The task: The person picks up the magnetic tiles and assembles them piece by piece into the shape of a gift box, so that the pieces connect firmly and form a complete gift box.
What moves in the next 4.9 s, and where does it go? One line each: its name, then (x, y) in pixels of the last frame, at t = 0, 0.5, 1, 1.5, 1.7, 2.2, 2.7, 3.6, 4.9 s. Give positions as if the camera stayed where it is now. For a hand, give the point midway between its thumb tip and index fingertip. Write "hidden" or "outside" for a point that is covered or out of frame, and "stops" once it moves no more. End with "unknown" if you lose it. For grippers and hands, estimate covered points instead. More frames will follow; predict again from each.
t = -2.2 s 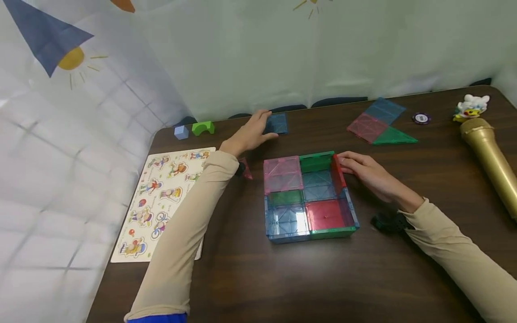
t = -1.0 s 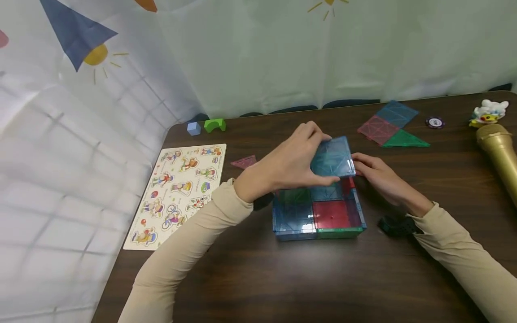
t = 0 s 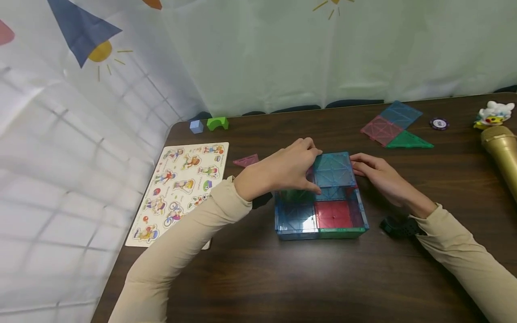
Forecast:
pink square magnetic tile: (382, 130) (382, 130) (382, 130) (382, 130) (382, 130) (376, 131) (370, 138) (381, 123) (384, 115)
blue square magnetic tile: (402, 115) (402, 115) (402, 115) (402, 115) (402, 115) (402, 115) (390, 122) (382, 125) (382, 125)
left hand: (316, 174) (316, 173) (305, 174) (277, 211) stops
right hand: (342, 161) (343, 161) (345, 161) (374, 135) (374, 135) (375, 134) (367, 141) (382, 123) (390, 111)

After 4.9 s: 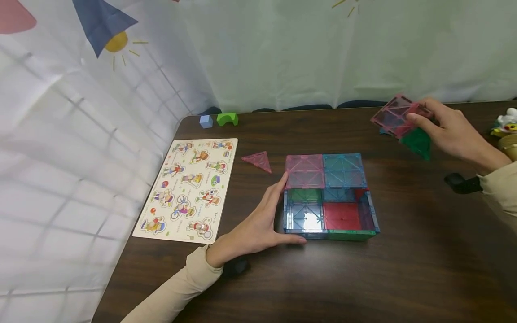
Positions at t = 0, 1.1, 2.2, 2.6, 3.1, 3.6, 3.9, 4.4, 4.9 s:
pink square magnetic tile: (400, 117) (402, 137) (379, 189) (364, 209) (357, 211) (361, 208) stops
blue square magnetic tile: (393, 125) (393, 125) (393, 125) (393, 125) (393, 125) (393, 125) (393, 125) (393, 125) (401, 133)
green triangular magnetic tile: (418, 142) (413, 166) (450, 200) stops
right hand: (406, 113) (405, 137) (378, 172) (361, 193) (355, 199) (352, 218) (355, 211) (390, 122) (396, 131)

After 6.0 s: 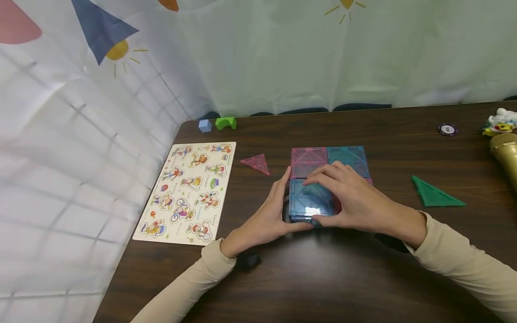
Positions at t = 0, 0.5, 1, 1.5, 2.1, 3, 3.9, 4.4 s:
green triangular magnetic tile: (433, 195) (433, 195) (433, 195) (428, 189) (423, 180) (428, 168) (346, 164) (353, 164)
pink triangular magnetic tile: (257, 163) (257, 163) (257, 163) (257, 163) (259, 162) (261, 156) (301, 168) (306, 168)
left hand: (293, 196) (293, 195) (293, 195) (290, 192) (254, 159) (254, 159) (299, 173) (303, 172)
right hand: (302, 204) (319, 205) (409, 178) (416, 192) (420, 183) (424, 179) (358, 177) (361, 178)

